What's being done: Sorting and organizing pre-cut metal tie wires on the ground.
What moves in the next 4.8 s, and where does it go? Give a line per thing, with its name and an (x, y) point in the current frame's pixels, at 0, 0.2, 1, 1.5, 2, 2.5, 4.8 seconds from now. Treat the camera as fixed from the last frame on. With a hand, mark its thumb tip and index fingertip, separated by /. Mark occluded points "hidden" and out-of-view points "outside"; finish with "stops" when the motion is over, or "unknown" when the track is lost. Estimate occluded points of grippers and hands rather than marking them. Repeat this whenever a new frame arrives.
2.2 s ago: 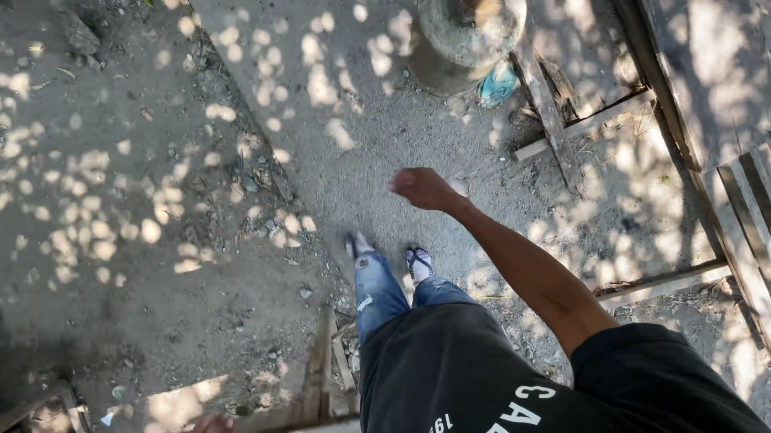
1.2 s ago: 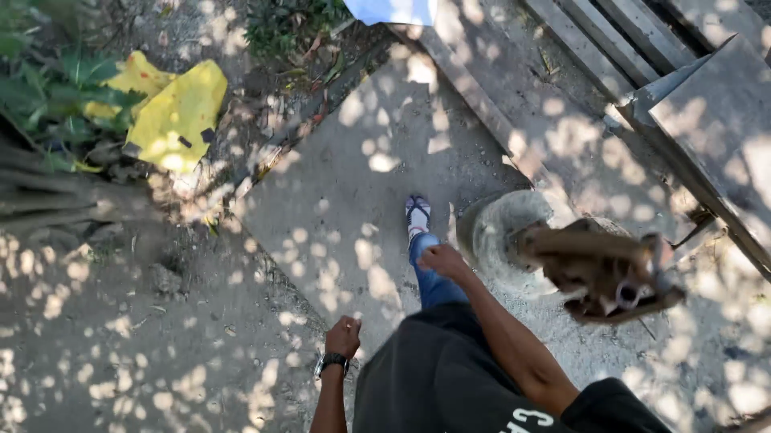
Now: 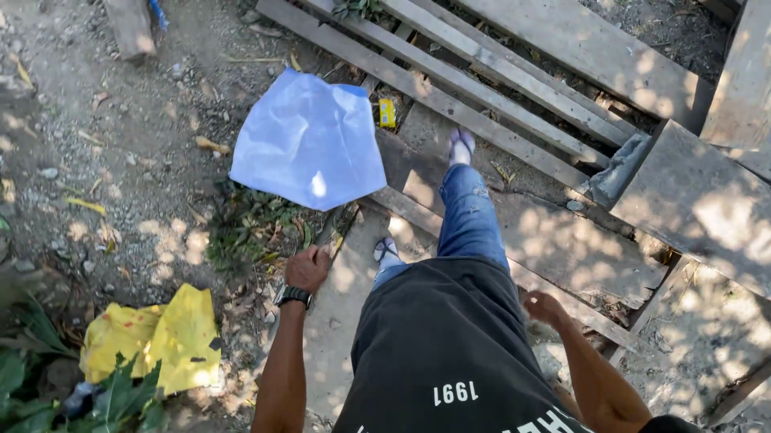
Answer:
left hand: (329, 249)/(323, 263) (384, 208)/(375, 216) outside outside outside outside unknown
right hand: (521, 298)/(518, 289) (531, 251)/(527, 247) outside outside outside outside unknown

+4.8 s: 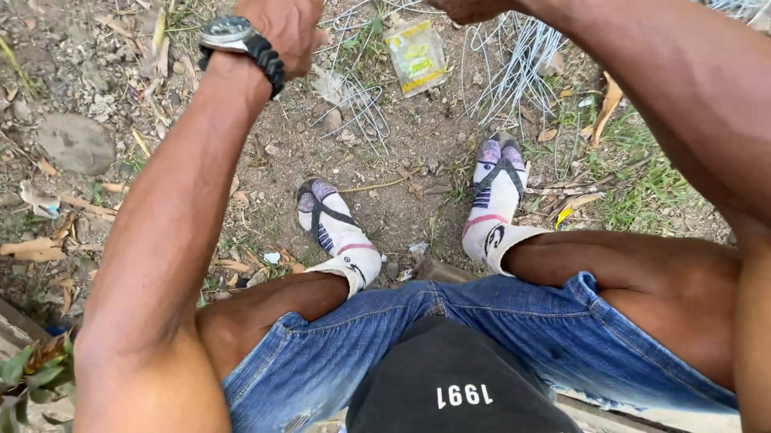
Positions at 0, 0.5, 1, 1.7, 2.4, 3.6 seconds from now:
thick bundle of bent tie wires: (735, 7) (735, 7) (735, 7) (735, 7) (735, 7) (472, 13)
small loose clump of tie wires: (359, 108) (359, 108) (363, 107) (361, 112) (294, 41) outside

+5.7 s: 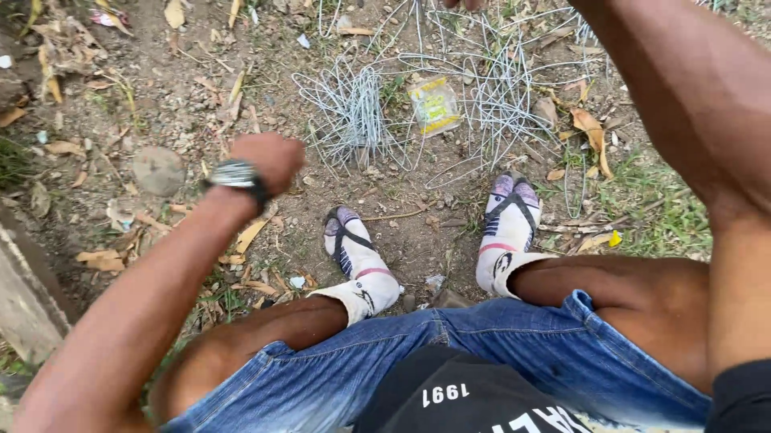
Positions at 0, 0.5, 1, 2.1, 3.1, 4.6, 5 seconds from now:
yellow and clear plastic packet: (435, 105) (444, 123) hidden hidden hidden hidden hidden
few long U-shaped tie wires: hidden hidden hidden (430, 70) (390, 79) (336, 37) outside
left hand: (293, 157)/(290, 155) (420, 93)/(412, 97) outside (231, 17)/(247, 40) (271, 46)/(274, 22) (299, 39)/(319, 35) (229, 4)/(257, 7)

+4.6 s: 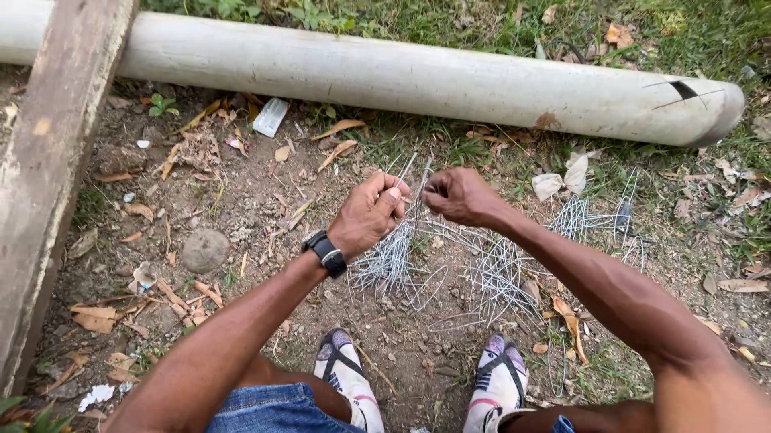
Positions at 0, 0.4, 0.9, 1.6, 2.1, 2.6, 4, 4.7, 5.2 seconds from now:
few long U-shaped tie wires: (412, 195) (394, 158) (390, 194) (417, 199) (417, 198) (407, 191) (410, 187) (378, 174) (394, 198)
left hand: (397, 189)/(408, 190) (376, 163)/(388, 168) (380, 171)/(390, 175) (396, 184)/(406, 188) (400, 187)/(408, 190) (388, 174)/(401, 177) (385, 190)/(393, 196) (356, 162)/(372, 170) (386, 190)/(393, 202)
right hand: (425, 199)/(425, 205) (418, 237)/(419, 241) (454, 192)/(452, 198) (441, 186)/(440, 194) (439, 190)/(437, 199) (425, 199)/(426, 204) (437, 178)/(440, 190) (421, 235)/(426, 243) (444, 174)/(449, 185)

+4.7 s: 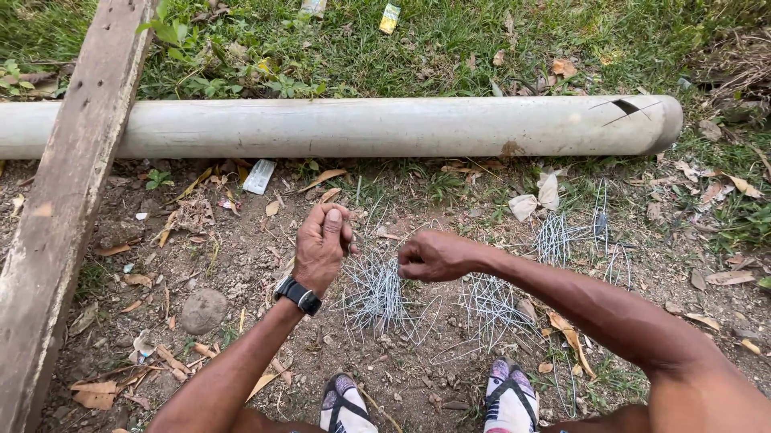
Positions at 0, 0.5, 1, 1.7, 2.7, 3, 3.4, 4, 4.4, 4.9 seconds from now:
few long U-shaped tie wires: (355, 216) (374, 236) (378, 235) (375, 230) (373, 229) (373, 225) (378, 229) (367, 227) (362, 227) (368, 230)
left hand: (333, 208)/(349, 214) (365, 230)/(374, 240) (363, 227)/(374, 235) (361, 230)/(372, 239) (366, 230)/(375, 239) (362, 228)/(372, 237) (373, 237)/(380, 246) (359, 222)/(368, 232) (361, 223)/(370, 219) (367, 230)/(376, 239)
right hand: (403, 267)/(410, 275) (414, 209)/(420, 218) (399, 241)/(401, 242) (405, 213)/(405, 209) (399, 212)/(396, 208) (398, 209)/(387, 186) (488, 74)/outside (376, 232)/(368, 217) (372, 219)/(376, 239) (396, 178)/(387, 208)

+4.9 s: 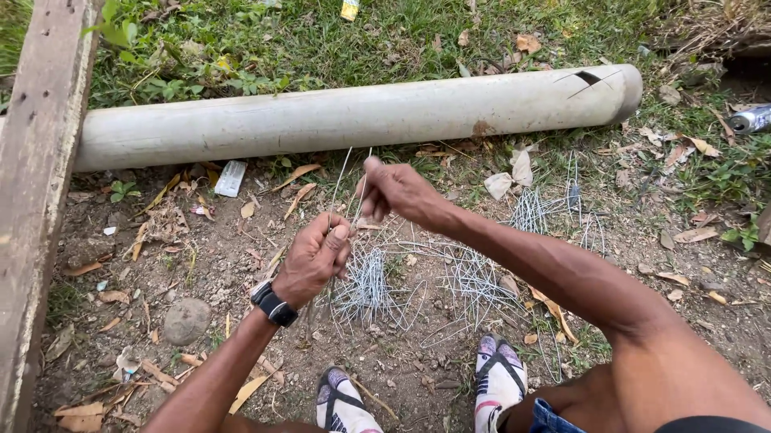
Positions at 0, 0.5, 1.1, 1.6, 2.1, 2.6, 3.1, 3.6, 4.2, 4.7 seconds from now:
bundle of looped tie wires: (529, 212) (529, 212) (529, 212) (529, 212) (532, 202) (527, 183) (377, 257) (390, 176) (401, 193) (417, 215)
few long U-shaped tie wires: (342, 223) (272, 225) (282, 223) (307, 235) (333, 226) (341, 213) (306, 224) (306, 223) (319, 221) (331, 225)
left hand: (341, 223)/(351, 231) (268, 208)/(285, 209) (277, 208)/(286, 210) (303, 216)/(311, 217) (329, 234)/(338, 232) (326, 225)/(341, 225) (302, 212)/(312, 223) (299, 213)/(312, 223) (316, 216)/(325, 228) (325, 224)/(338, 235)
right hand: (365, 168)/(360, 199) (432, 221)/(444, 224) (380, 255)/(394, 245) (525, 223)/(543, 217) (517, 218)/(542, 211) (505, 206)/(519, 195) (395, 278)/(395, 262) (415, 216)/(405, 197) (431, 179)/(384, 154) (450, 216)/(410, 183)

